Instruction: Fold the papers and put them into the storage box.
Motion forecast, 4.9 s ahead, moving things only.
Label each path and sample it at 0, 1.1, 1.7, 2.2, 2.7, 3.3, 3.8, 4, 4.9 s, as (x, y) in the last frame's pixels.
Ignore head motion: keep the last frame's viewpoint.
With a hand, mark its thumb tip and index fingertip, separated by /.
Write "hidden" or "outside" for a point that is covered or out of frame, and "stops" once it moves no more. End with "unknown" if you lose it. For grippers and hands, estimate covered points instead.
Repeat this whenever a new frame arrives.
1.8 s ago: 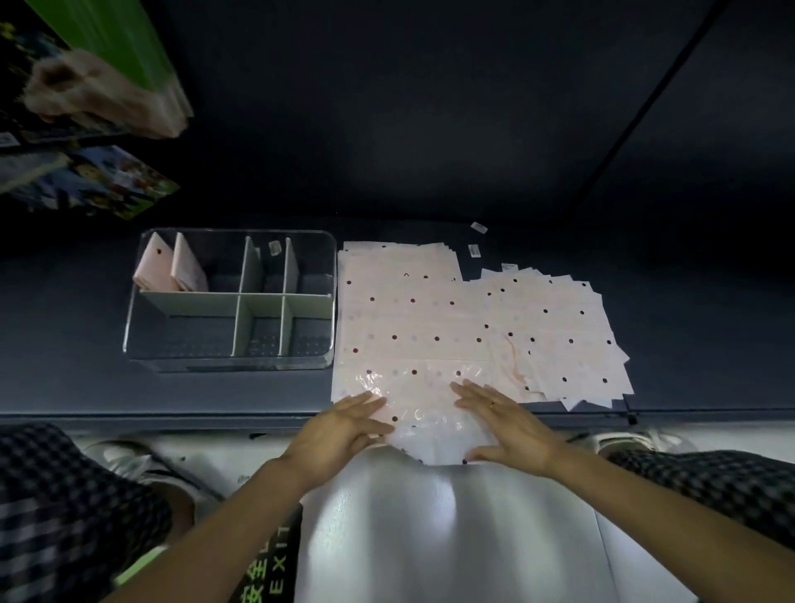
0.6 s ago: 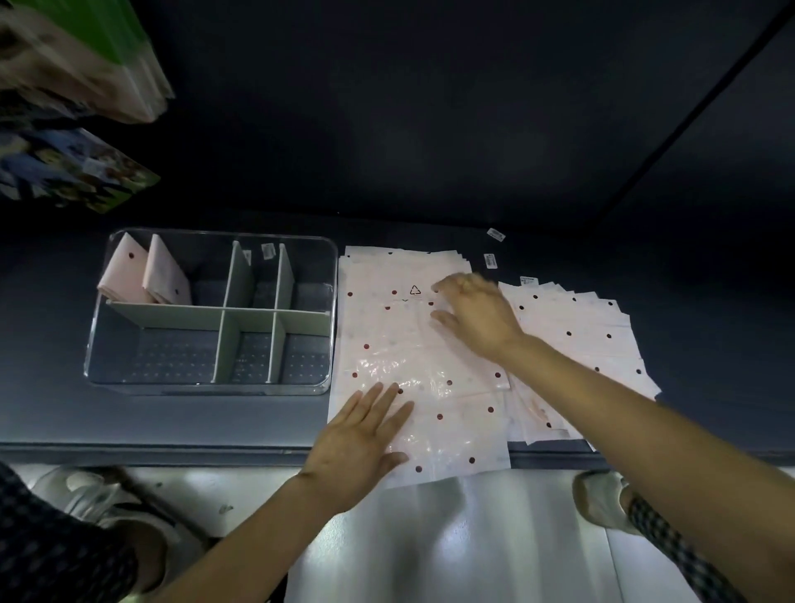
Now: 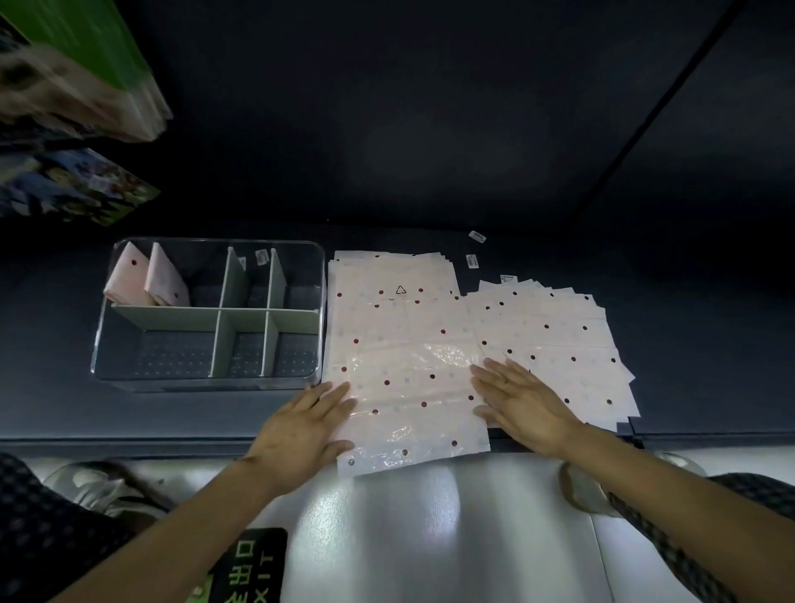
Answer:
pink polka-dot paper sheet: (411, 358) (409, 371) (408, 365) (415, 365) (418, 371) (407, 380) (407, 375) stops
left hand: (356, 436)/(356, 389) (381, 393)/(389, 359) (410, 430)/(402, 372) (412, 436)/(408, 383) (418, 430)/(411, 386) (401, 413)/(403, 408) (392, 390)/(383, 376) (414, 427)/(412, 385) (414, 451)/(421, 393)
right hand: (478, 409)/(474, 379) (439, 381)/(437, 378) (427, 337)/(429, 342) (401, 383)/(401, 348) (476, 401)/(467, 382) (414, 433)/(410, 410) (427, 379)/(452, 386) (424, 376)/(446, 383) (422, 350)/(414, 331)

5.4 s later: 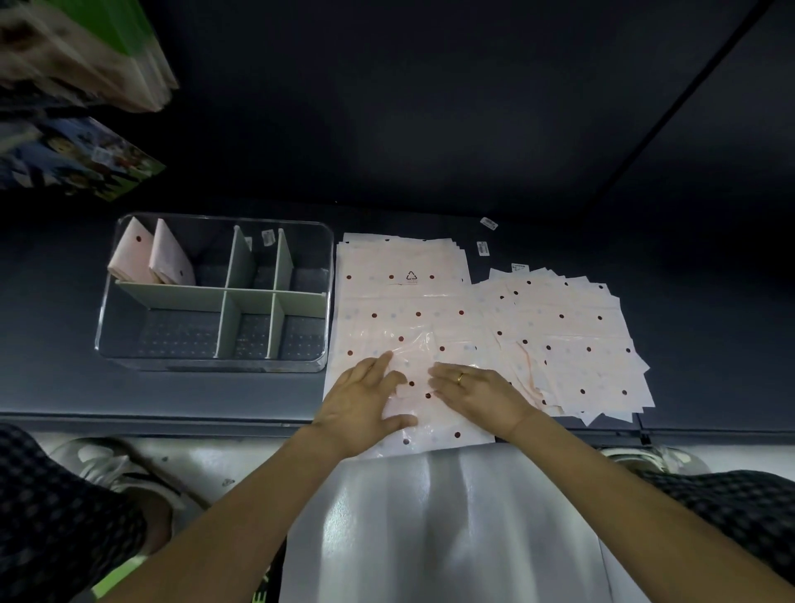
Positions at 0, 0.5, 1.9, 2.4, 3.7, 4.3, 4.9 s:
pink polka-dot paper sheet: (416, 363) (410, 349) (152, 246) (170, 255) stops
left hand: (417, 415)/(408, 375) (383, 359)/(383, 357) (147, 295)/(145, 274) (210, 287)/(217, 268) (348, 319)/(351, 286) (403, 422)/(404, 374) (373, 406)/(364, 397)
right hand: (430, 392)/(427, 371) (442, 322)/(434, 325) (134, 226)/(157, 262) (313, 291)/(311, 292) (460, 295)/(460, 304) (415, 400)/(404, 371) (459, 393)/(459, 377)

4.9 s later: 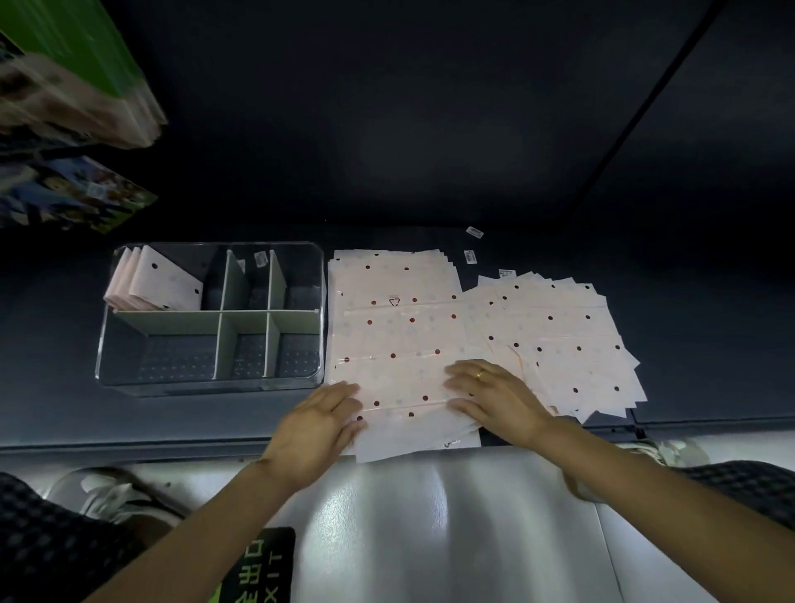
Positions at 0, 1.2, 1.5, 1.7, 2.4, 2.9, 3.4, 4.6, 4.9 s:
pink polka-dot paper sheet: (401, 367) (424, 364) (421, 373) (423, 367) (418, 352) (414, 352) (412, 347) (405, 374) (406, 390)
left hand: (369, 417)/(361, 409) (395, 368)/(396, 331) (404, 420)/(402, 371) (380, 385)/(393, 378) (415, 383)/(421, 348) (416, 397)/(416, 350) (419, 402)/(417, 355) (418, 402)/(416, 380) (400, 418)/(415, 409)
right hand: (454, 400)/(453, 384) (473, 368)/(479, 374) (478, 378)/(477, 381) (483, 347)/(491, 353) (459, 336)/(472, 355) (457, 329)/(477, 346) (412, 379)/(401, 351) (438, 405)/(445, 401) (425, 459)/(406, 403)

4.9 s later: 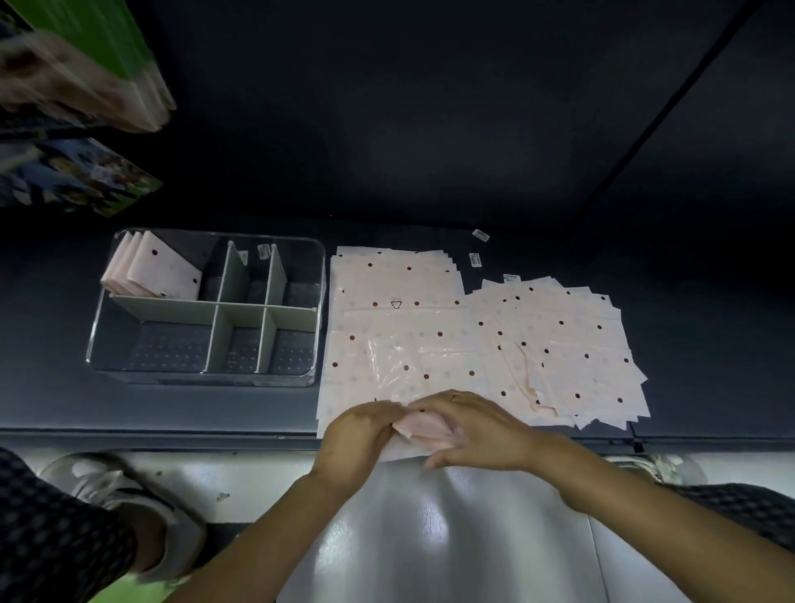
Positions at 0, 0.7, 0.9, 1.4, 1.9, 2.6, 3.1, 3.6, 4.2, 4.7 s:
pink polka-dot paper sheet: (405, 392) (401, 373) (402, 373) (401, 373) (400, 376) (401, 373) (389, 332) (256, 264) (177, 257) (170, 271)
left hand: (397, 420)/(413, 412) (390, 390)/(377, 369) (390, 390)/(375, 348) (418, 455)/(408, 394) (424, 460)/(414, 394) (400, 421)/(395, 382) (364, 349)/(362, 346) (188, 291)/(189, 271) (142, 295)/(128, 268) (150, 299)/(137, 274)
right hand: (420, 463)/(404, 405) (411, 377)/(438, 387) (415, 376)/(438, 386) (423, 357)/(434, 365) (392, 334)/(381, 329) (428, 421)/(415, 397) (429, 305)/(417, 311) (264, 254)/(274, 261) (153, 256)/(166, 269) (189, 274)/(189, 277)

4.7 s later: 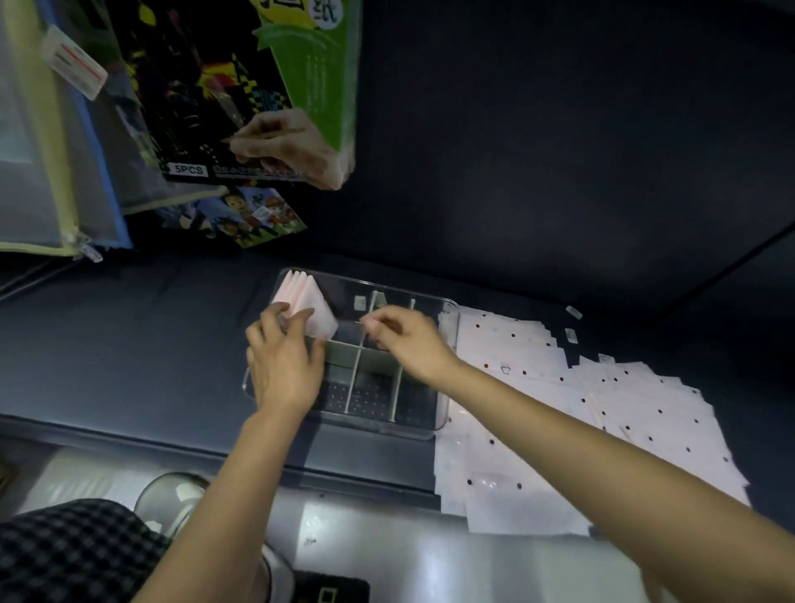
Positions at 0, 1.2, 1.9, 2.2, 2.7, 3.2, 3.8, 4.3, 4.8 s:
pink polka-dot paper sheet: (512, 454) (512, 445) (512, 439) (512, 444) (522, 450) (557, 466) (515, 454) (510, 453) (507, 455)
left hand: (317, 339)/(306, 314) (538, 540)/(534, 494) (580, 505)/(577, 468) (580, 506)/(578, 469) (536, 573)/(543, 482) (535, 483)/(528, 507) (537, 494)/(539, 458) (524, 556)/(537, 500) (513, 539)/(515, 495)
right hand: (368, 325)/(360, 325) (603, 525)/(603, 513) (618, 526)/(623, 527) (630, 555)/(637, 561) (628, 542)/(629, 515) (664, 520)/(666, 538) (585, 438)/(613, 457) (607, 440)/(606, 434) (588, 547)/(583, 524)

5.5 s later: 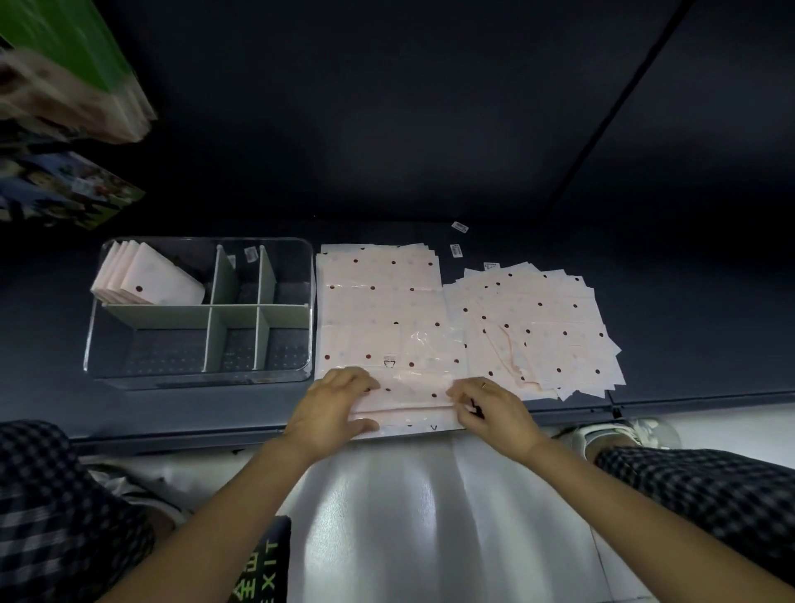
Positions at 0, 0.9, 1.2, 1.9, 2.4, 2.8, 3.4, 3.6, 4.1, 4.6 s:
pink polka-dot paper sheet: (397, 370) (404, 358) (402, 357) (398, 357) (404, 360) (419, 369) (421, 369) (425, 368) (425, 364) (423, 372)
left hand: (377, 420)/(377, 382) (402, 397)/(400, 348) (405, 408)/(412, 361) (404, 408)/(412, 364) (406, 399)/(408, 367) (403, 402)/(410, 388) (394, 377)/(391, 390) (399, 367)/(392, 380) (431, 446)/(426, 387) (439, 452)/(441, 391)
right hand: (460, 408)/(452, 404) (449, 327)/(456, 336) (451, 328)/(459, 337) (446, 361)/(456, 332) (478, 381)/(469, 367) (416, 417)/(415, 407) (438, 372)/(449, 392) (436, 369)/(460, 386) (438, 365)/(454, 383) (417, 337)/(404, 336)

